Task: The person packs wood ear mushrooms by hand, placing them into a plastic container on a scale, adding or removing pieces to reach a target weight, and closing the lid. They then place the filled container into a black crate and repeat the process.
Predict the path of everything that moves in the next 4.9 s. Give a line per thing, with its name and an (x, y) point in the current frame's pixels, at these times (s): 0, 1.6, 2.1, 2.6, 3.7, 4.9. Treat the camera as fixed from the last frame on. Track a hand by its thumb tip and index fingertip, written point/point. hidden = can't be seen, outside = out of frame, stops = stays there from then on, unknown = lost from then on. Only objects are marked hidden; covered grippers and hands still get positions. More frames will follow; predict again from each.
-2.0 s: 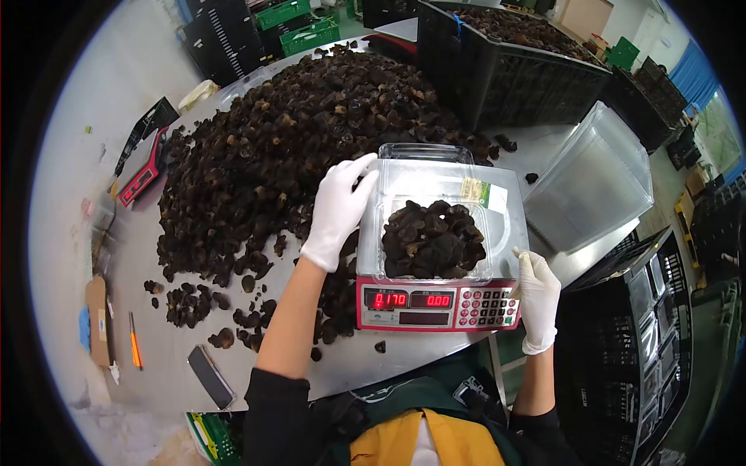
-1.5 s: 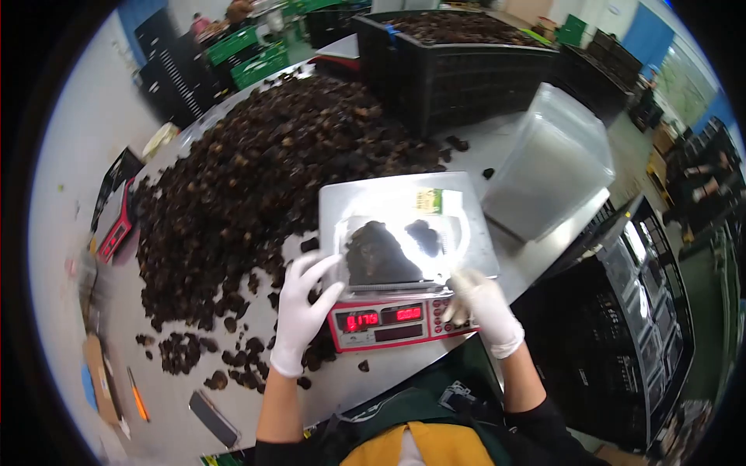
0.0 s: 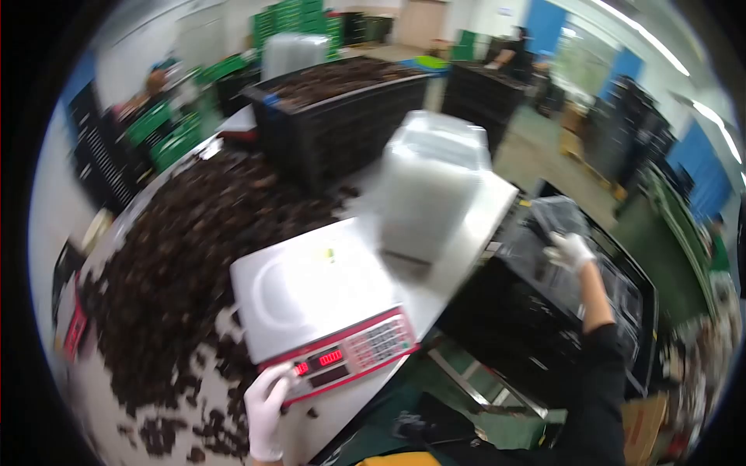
clear plastic clamshell container: hidden hidden hidden (472, 82) (315, 278) (297, 291)

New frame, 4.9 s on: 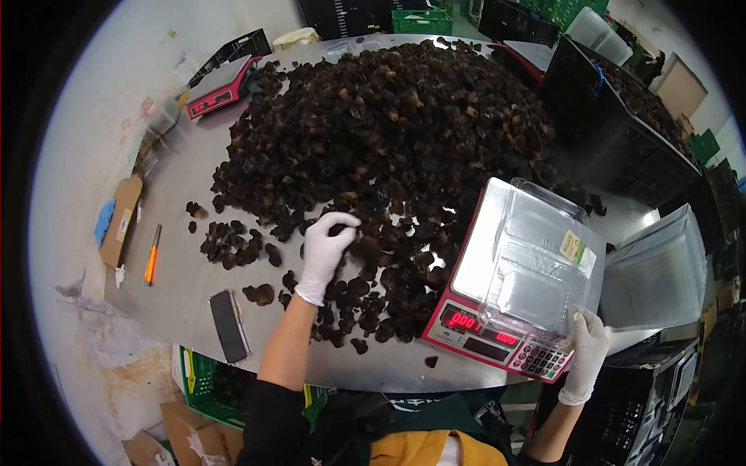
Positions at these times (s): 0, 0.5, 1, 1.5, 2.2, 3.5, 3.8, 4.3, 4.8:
clear plastic clamshell container: (537, 262) (531, 257) (533, 254) (530, 255) stops
handful of wood ear mushrooms: (342, 231) (530, 280) (524, 276) (524, 276) (524, 276) hidden hidden hidden hidden
left hand: (352, 229)/(355, 223) (514, 261)/(526, 233) (356, 211)/(355, 191) (336, 227)/(357, 200) (359, 258)/(364, 234) (514, 307)/(533, 286) (529, 325)/(554, 294) (315, 303)/(329, 289) (507, 274)/(536, 258)
right hand: (577, 315)/(574, 311) (568, 309)/(563, 306) (594, 308)/(582, 306) (595, 306)/(587, 303) (568, 308)/(566, 302) (551, 302)/(562, 274) (581, 299)/(587, 280) (586, 313)/(587, 298) (555, 308)/(565, 297)

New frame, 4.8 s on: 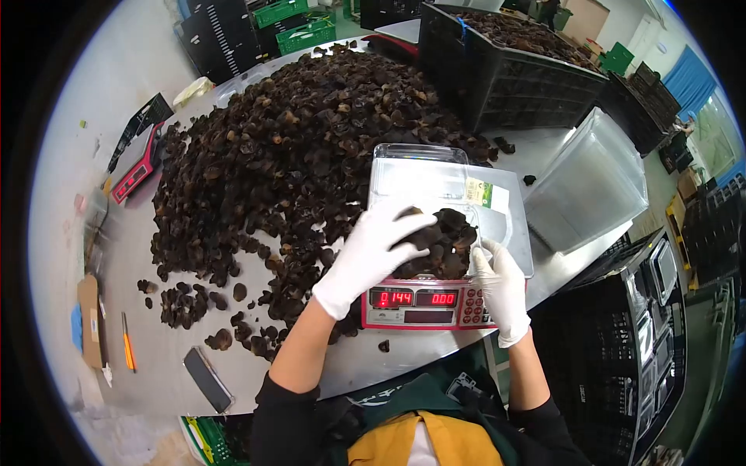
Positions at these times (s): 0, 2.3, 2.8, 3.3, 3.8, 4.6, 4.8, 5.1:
clear plastic clamshell container: (422, 216) hidden hidden (689, 368) (692, 353) hidden hidden hidden

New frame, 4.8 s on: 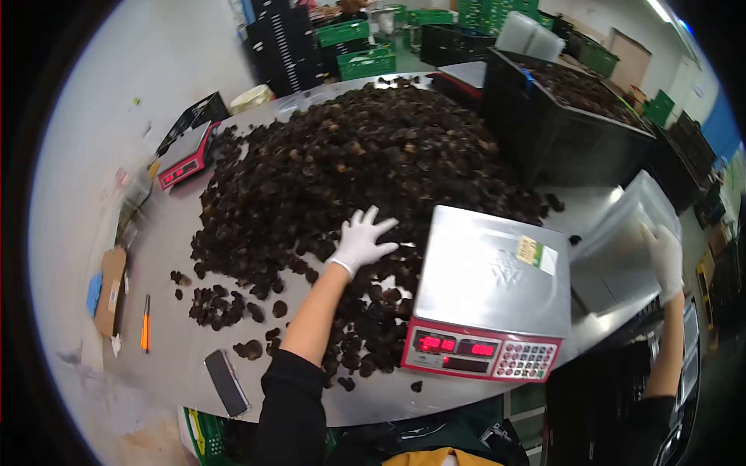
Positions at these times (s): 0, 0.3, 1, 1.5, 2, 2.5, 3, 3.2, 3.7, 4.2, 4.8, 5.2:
clear plastic clamshell container: (655, 210) (652, 210) (655, 214) (675, 195) (464, 253) (466, 266) (470, 268) stops
handful of wood ear mushrooms: hidden hidden hidden (324, 296) (480, 297) (466, 292) (466, 292) (466, 292) hidden hidden hidden hidden
left hand: (391, 243)/(391, 221) (353, 299)/(361, 279) (305, 295)/(312, 273) (324, 300)/(322, 286) (458, 303)/(474, 283) (315, 305)/(300, 276) (346, 303)/(346, 296) (339, 283)/(338, 280) (489, 308)/(493, 300) (369, 306)/(373, 281) (457, 290)/(460, 276) (462, 303)/(478, 257)
right hand: (645, 227)/(655, 241) (650, 230)/(659, 244) (667, 243)/(668, 247) (668, 248)/(664, 240) (460, 336)/(466, 333) (487, 321)/(496, 312) (524, 293)/(533, 286) (519, 292)/(533, 282) (519, 285)/(526, 274) (525, 293)/(530, 283) (519, 292)/(524, 281) (530, 298)/(535, 286)

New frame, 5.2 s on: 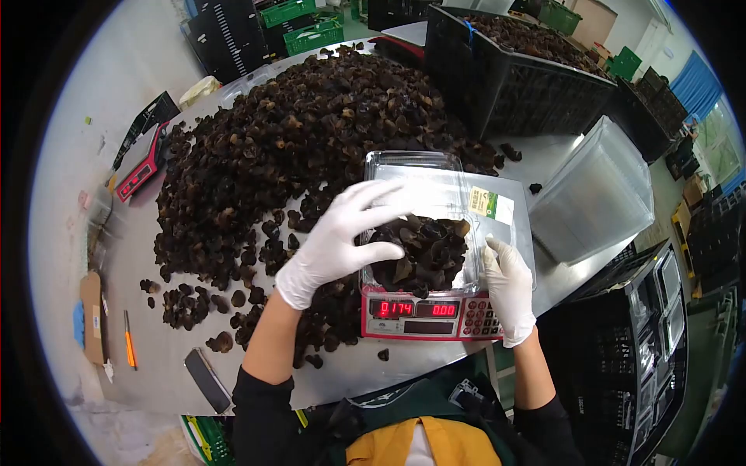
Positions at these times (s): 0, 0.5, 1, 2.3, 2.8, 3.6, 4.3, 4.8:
clear plastic clamshell container: (417, 227) (418, 224) (418, 226) (418, 226) (419, 226) (433, 244) (584, 280) (681, 373)
left hand: (402, 264)/(414, 212) (426, 279)/(439, 237) (326, 280)/(333, 259) (289, 356)/(288, 365) (334, 260)/(342, 242) (362, 281)/(365, 250) (452, 323)/(449, 285) unknown
right hand: (485, 252)/(489, 239) (473, 241)/(478, 215) (494, 261)/(497, 249) (504, 258)/(501, 249) (480, 263)/(480, 265) (484, 272)/(470, 278) (631, 330)/(627, 325) unknown

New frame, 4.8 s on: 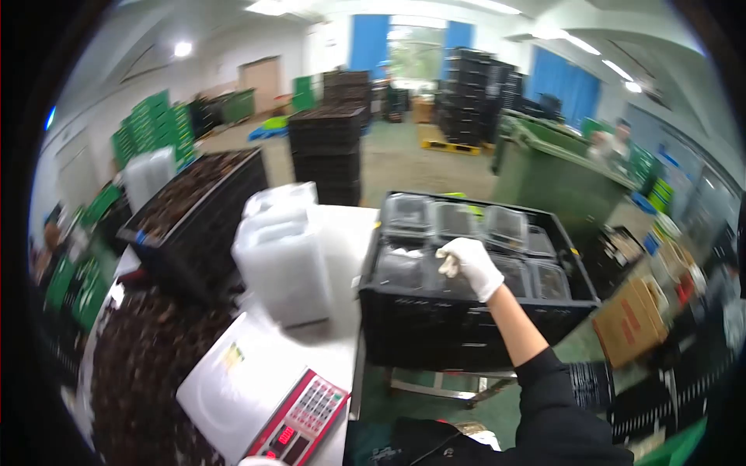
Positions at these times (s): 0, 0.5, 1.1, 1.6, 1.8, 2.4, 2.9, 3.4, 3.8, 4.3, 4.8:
clear plastic clamshell container: hidden hidden (258, 227) (260, 225) (263, 220) (226, 389) (225, 396) (238, 380) (229, 393) (221, 404) (221, 406)
handful of wood ear mushrooms: hidden hidden hidden hidden hidden hidden hidden (210, 452) (238, 406) (237, 417) (237, 417)

